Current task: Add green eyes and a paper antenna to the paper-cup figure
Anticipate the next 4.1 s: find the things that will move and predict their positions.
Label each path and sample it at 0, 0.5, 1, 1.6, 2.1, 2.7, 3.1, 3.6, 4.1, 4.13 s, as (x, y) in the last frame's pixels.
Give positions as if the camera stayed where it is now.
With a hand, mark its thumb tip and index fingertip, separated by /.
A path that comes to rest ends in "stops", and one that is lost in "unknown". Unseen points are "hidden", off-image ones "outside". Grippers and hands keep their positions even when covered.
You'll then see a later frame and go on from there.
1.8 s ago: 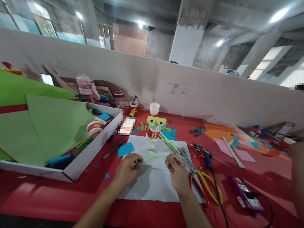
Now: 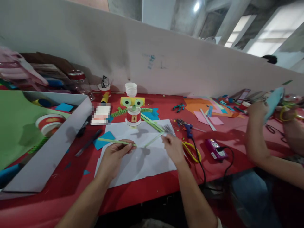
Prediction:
light green paper strip: (116, 142) (129, 144) (130, 144) (130, 145) (131, 145) (131, 144) (130, 144) (130, 144) (129, 144) (127, 143)
blue hot glue gun: (187, 127) (187, 127) (157, 148) (157, 152) (167, 139) (156, 151) (156, 151) (155, 151) (179, 126) (180, 125)
left hand: (134, 144)/(133, 143) (135, 147)/(134, 146) (135, 150)/(136, 150) (135, 150)/(136, 150) (134, 150)/(136, 150) (135, 150)/(136, 150) (135, 150)/(136, 150) (135, 150)/(136, 150) (133, 148)/(134, 148) (133, 148)/(134, 148)
right hand: (164, 136)/(165, 141) (189, 130)/(190, 130) (160, 158)/(160, 153) (160, 161)/(159, 152) (169, 148)/(170, 148) (159, 159)/(159, 152) (160, 159)/(159, 152) (158, 159)/(158, 153) (179, 131)/(180, 134) (180, 128)/(182, 133)

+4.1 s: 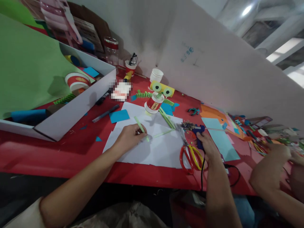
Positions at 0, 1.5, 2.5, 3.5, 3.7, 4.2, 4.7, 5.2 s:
light green paper strip: (142, 128) (137, 116) (141, 118) (143, 120) (143, 120) (142, 119) (138, 120) (133, 115)
light green paper strip: (162, 134) (159, 128) (166, 123) (164, 122) (165, 122) (166, 121) (164, 116) (160, 107)
left hand: (146, 134)/(146, 135) (147, 122)/(145, 123) (151, 122)/(148, 122) (154, 126)/(150, 126) (153, 126)/(149, 126) (154, 131)/(149, 125) (154, 127)/(152, 126) (151, 124)/(148, 124)
right hand: (195, 133)/(195, 137) (158, 124)/(158, 124) (159, 125)/(159, 124) (155, 127)/(155, 124) (155, 127)/(154, 124) (156, 126)/(156, 122) (155, 128)/(155, 129) (162, 126)/(157, 131)

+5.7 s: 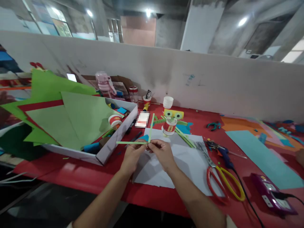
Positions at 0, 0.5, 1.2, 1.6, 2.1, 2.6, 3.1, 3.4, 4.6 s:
light green paper strip: (133, 143) (128, 144) (155, 155) (158, 148) (158, 143) (157, 138) (150, 135) (149, 134) (146, 131)
light green paper strip: (152, 129) (147, 129) (144, 134) (142, 132) (144, 131) (136, 137) (127, 143) stops
left hand: (149, 145)/(147, 146) (145, 145)/(143, 145) (147, 146)/(146, 147) (147, 144)/(146, 146) (146, 142)/(145, 144) (148, 145)/(148, 144) (144, 147)/(142, 144) (145, 148)/(143, 147) (143, 146)/(139, 144)

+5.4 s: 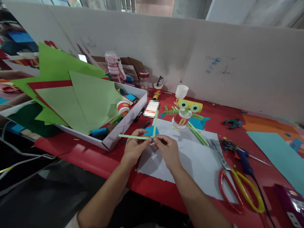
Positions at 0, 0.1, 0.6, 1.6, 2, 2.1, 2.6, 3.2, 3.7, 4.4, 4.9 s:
light green paper strip: (155, 123) (156, 123) (152, 126) (146, 127) (157, 127) (156, 128) (162, 127) (160, 129) (166, 136) (164, 137) (166, 140)
light green paper strip: (135, 137) (136, 137) (161, 145) (166, 134) (176, 135) (176, 134) (181, 132) (179, 133) (187, 136) stops
left hand: (152, 139)/(147, 133) (152, 140)/(148, 131) (153, 140)/(150, 137) (156, 139)/(155, 137) (167, 140)/(166, 138) (166, 140)/(166, 138) (172, 138)/(171, 136) (173, 141)/(170, 139) (179, 148)/(177, 146) (178, 147)/(176, 145) (177, 147)/(175, 144)
right hand: (154, 139)/(153, 139) (155, 138)/(153, 138) (153, 140)/(151, 139) (157, 138)/(156, 139) (167, 137)/(166, 140) (166, 137)/(165, 140) (172, 134)/(172, 139) (173, 145)/(173, 141) (177, 148)/(178, 148) stops

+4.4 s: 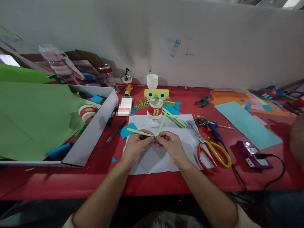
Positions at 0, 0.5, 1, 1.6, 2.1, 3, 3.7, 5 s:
light green paper strip: (141, 132) (142, 134) (161, 150) (168, 135) (168, 135) (165, 126) (163, 125) (161, 120)
light green paper strip: (161, 124) (162, 124) (158, 124) (148, 122) (145, 124) (141, 129) (139, 131) (140, 135)

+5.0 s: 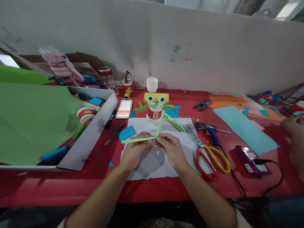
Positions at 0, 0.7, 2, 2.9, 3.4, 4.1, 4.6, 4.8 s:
light green paper strip: (160, 124) (151, 126) (144, 132) (137, 136) (139, 138) (161, 148) (163, 142) (163, 141)
light green paper strip: (139, 139) (166, 144) (166, 130) (156, 124) (157, 125) (151, 129) (148, 128) (145, 129)
right hand: (157, 139)/(156, 138) (152, 143)/(151, 139) (156, 138)/(155, 141) (154, 140)/(153, 139) (155, 141)/(155, 140) (152, 146)/(150, 143) (152, 143)/(149, 143) (151, 143)/(150, 142)

